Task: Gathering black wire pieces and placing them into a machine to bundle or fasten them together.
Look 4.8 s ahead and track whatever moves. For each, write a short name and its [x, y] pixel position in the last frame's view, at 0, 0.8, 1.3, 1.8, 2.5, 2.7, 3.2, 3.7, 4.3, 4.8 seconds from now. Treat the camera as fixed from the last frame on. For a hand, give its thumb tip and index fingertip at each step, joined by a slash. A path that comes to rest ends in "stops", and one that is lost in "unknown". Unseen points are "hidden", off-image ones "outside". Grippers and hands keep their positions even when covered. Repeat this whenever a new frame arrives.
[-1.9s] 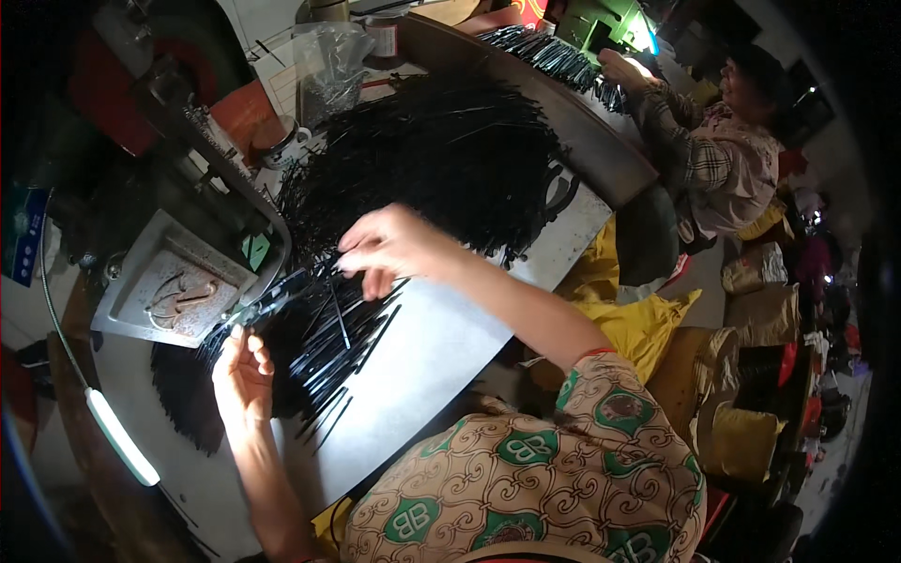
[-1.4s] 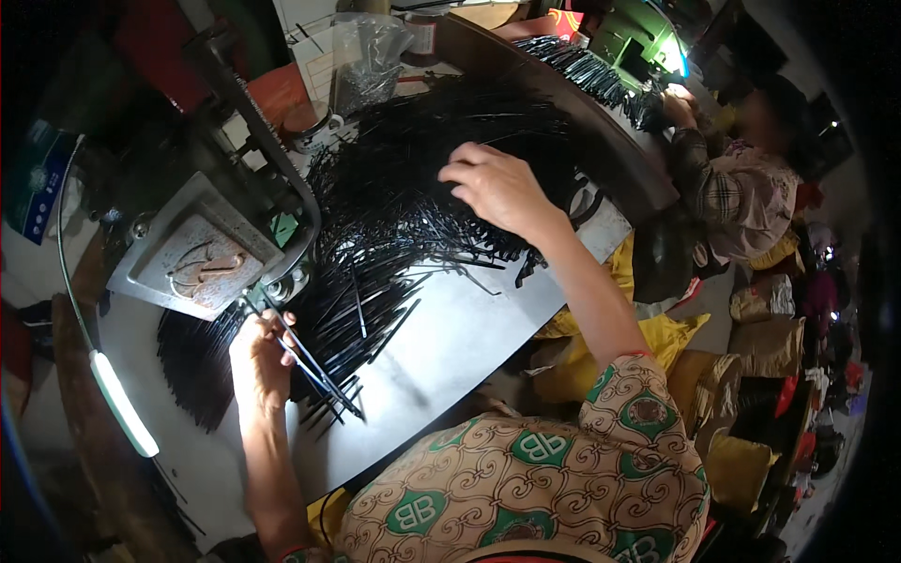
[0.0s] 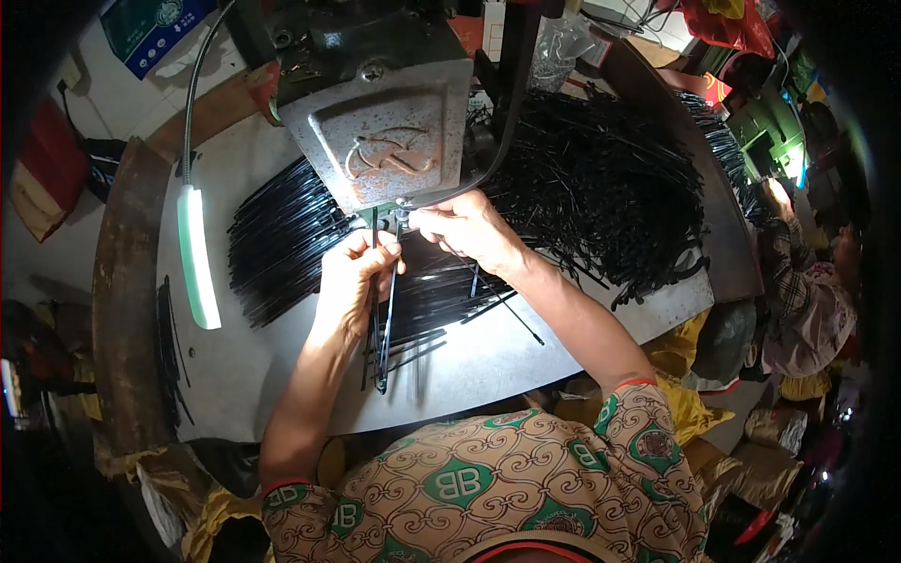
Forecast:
black folding rib assembly: [381, 303] [387, 299] [392, 299] [374, 302] [205, 372] stops
thin black wire: [486, 286] [452, 304] [430, 310] [397, 316] hidden hidden hidden hidden hidden hidden
left hand: [396, 246]/[395, 247] [398, 248]/[396, 253] [400, 237]/[396, 246] [386, 240]/[368, 237] [486, 265]/[462, 247] [448, 263]/[452, 248] [372, 255]/[372, 247] [364, 236]/[365, 228] [381, 239]/[380, 223] [386, 238]/[382, 232]
right hand: [419, 216]/[425, 231] [416, 228]/[416, 240] [408, 223]/[410, 242] [499, 194]/[497, 205] [527, 207]/[529, 205] [523, 212]/[525, 207] [509, 186]/[510, 182] [456, 200]/[445, 196] stops

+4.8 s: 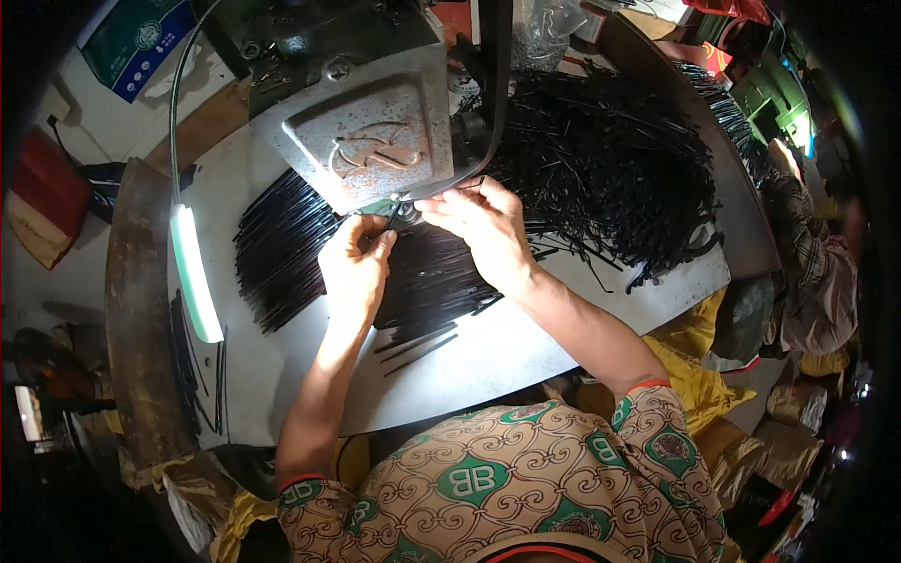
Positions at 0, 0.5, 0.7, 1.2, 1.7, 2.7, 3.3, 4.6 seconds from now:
black folding rib assembly: [387, 225] [389, 222] [389, 222] [392, 218] [454, 238] [460, 259] [442, 248] [432, 247]
left hand: [390, 234]/[385, 228] [391, 233]/[386, 226] [390, 231]/[385, 224] [392, 232]/[384, 226] [429, 252]/[433, 260] [325, 283]/[324, 273] [358, 250]/[354, 239] [379, 252]/[375, 236]
right hand: [454, 188]/[441, 188] [453, 189]/[442, 188] [454, 188]/[443, 187] [455, 192]/[444, 192] [483, 217]/[477, 217] [444, 223]/[452, 242] [427, 211]/[438, 232] [418, 211]/[427, 231]

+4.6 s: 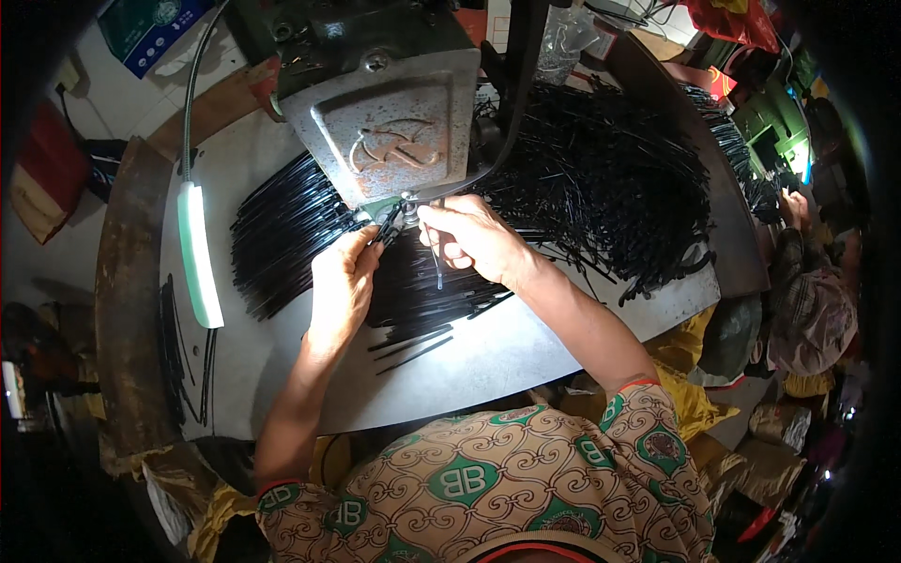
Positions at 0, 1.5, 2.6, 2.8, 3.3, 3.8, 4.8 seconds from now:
black folding rib assembly: [434, 248] [407, 247] [403, 206] [402, 205] [403, 206] [401, 209] [419, 270]
black metal rib: [386, 228] [393, 259] hidden hidden hidden hidden hidden
left hand: [379, 249]/[376, 233] [380, 276]/[367, 249] [368, 207]/[384, 215] [368, 206]/[384, 213] [369, 213]/[387, 218] [368, 215]/[377, 220] [394, 238]/[397, 231]
right hand: [422, 211]/[429, 232] [431, 218]/[421, 226] [470, 184]/[448, 186] [471, 180]/[449, 186] [467, 187]/[447, 188] [464, 187]/[447, 196] [452, 232]/[447, 220]

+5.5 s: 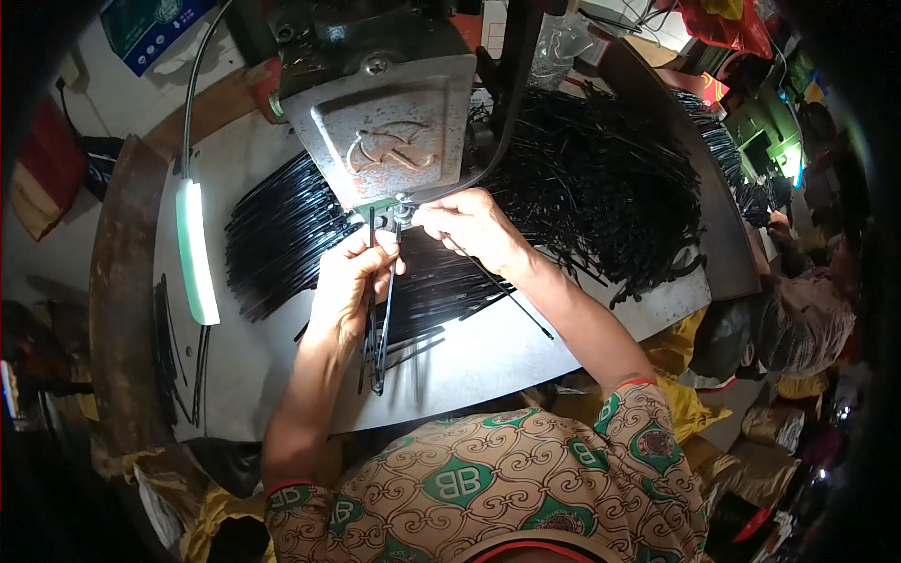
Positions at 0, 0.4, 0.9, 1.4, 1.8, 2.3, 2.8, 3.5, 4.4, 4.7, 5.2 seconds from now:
black folding rib assembly: [380, 303] [380, 300] [381, 300] [382, 302] [389, 294] [374, 296] [377, 296] [399, 296] [390, 298] [267, 321] [203, 368]
thin black wire: [493, 279] [488, 278] [487, 280] [475, 290] [445, 301] [447, 297] [448, 297] [436, 300] [415, 315] hidden hidden
left hand: [392, 246]/[395, 244] [393, 243]/[392, 240] [392, 244]/[393, 240] [394, 247]/[394, 250] [397, 237]/[392, 247] [394, 235]/[391, 245] [395, 237]/[391, 248] [403, 230]/[387, 230] [396, 232]/[374, 227] [271, 285]/[261, 266] [388, 280]/[385, 275]
right hand: [423, 218]/[421, 229] [420, 220]/[418, 230] [421, 220]/[417, 229] [422, 226]/[419, 235] [414, 220]/[419, 238] [412, 220]/[413, 235] [411, 222]/[411, 238] [409, 220]/[414, 236] [540, 179]/[534, 184] [530, 197]/[525, 195] [506, 200]/[497, 190]

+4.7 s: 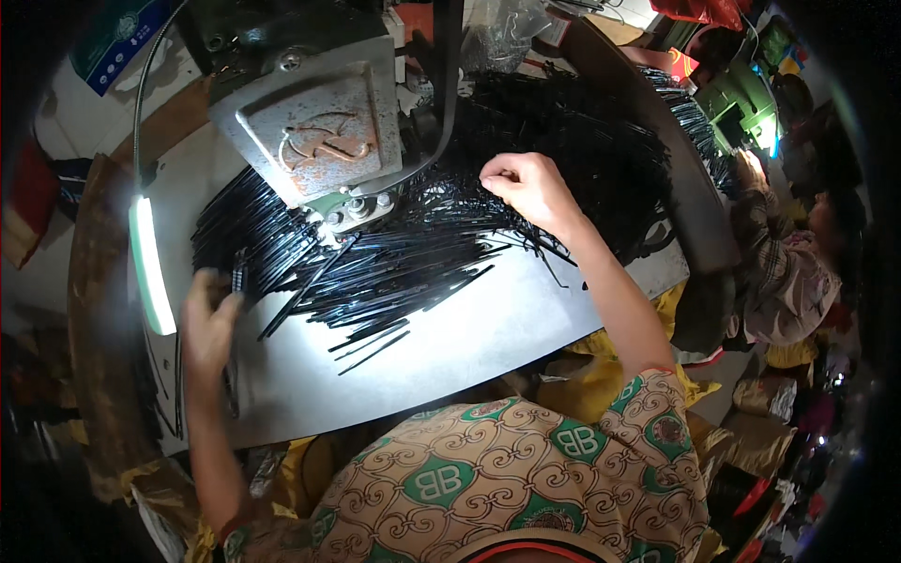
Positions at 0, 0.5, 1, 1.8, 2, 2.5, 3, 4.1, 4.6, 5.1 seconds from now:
black folding rib assembly: [232, 331] [176, 386] stops
black folding rib assembly: hidden hidden [365, 240] [344, 254] [322, 252] [340, 223] [341, 219] [342, 218] [347, 214] [426, 256]
left hand: [233, 294]/[222, 277] [345, 278]/[342, 273] [348, 256]/[348, 253] [332, 260]/[337, 252] [336, 246]/[336, 231] [338, 236]/[341, 230] [336, 235]/[336, 224] [337, 233]/[336, 221] [341, 235]/[338, 228] [408, 273]/[413, 276]
right hand: [485, 179]/[480, 179] [461, 186]/[452, 176] [467, 144]/[461, 152] [405, 186]/[399, 188] [402, 185]/[396, 188] [398, 188]/[386, 187] [394, 188]/[386, 185] [396, 189]/[388, 190] [399, 190]/[389, 193] [432, 221]/[430, 222]

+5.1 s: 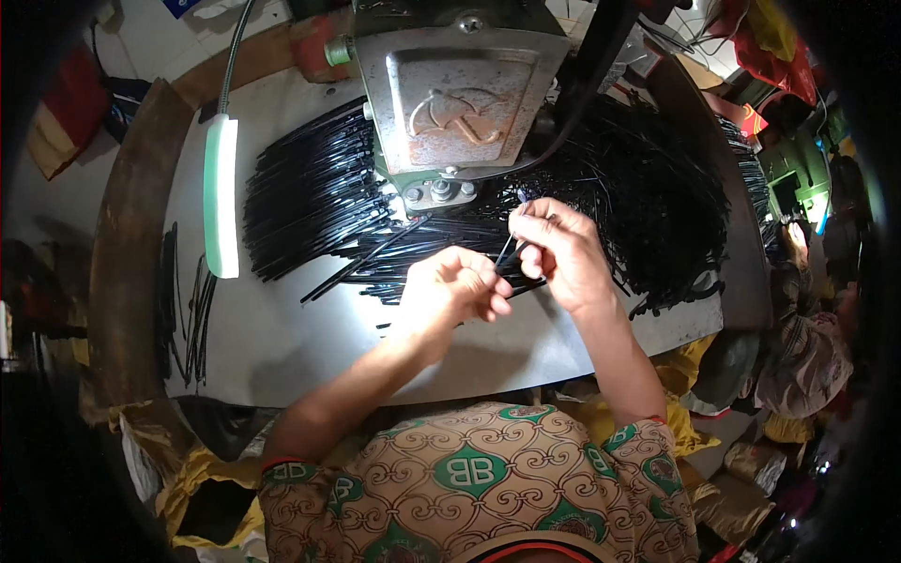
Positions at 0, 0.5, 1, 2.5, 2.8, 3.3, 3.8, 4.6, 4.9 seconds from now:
black folding rib assembly: [507, 253] [494, 246] [485, 236] [474, 231] [474, 230] [440, 243] [441, 187] stops
black metal rib: hidden hidden [394, 217] [408, 194] [404, 212] [424, 258] hidden hidden hidden
left hand: [487, 266]/[490, 270] [395, 239]/[390, 229] [397, 232]/[395, 220] [411, 210]/[417, 192] [397, 232]/[393, 237] [421, 272]/[411, 266] [404, 186]/[419, 198] stops
right hand: [521, 221]/[517, 221] [479, 209]/[486, 235] [468, 202]/[476, 231] [458, 196]/[465, 223] [457, 198]/[465, 224] [462, 210]/[452, 218] [511, 165]/[489, 169] [512, 173]/[490, 172] [511, 175]/[492, 176]

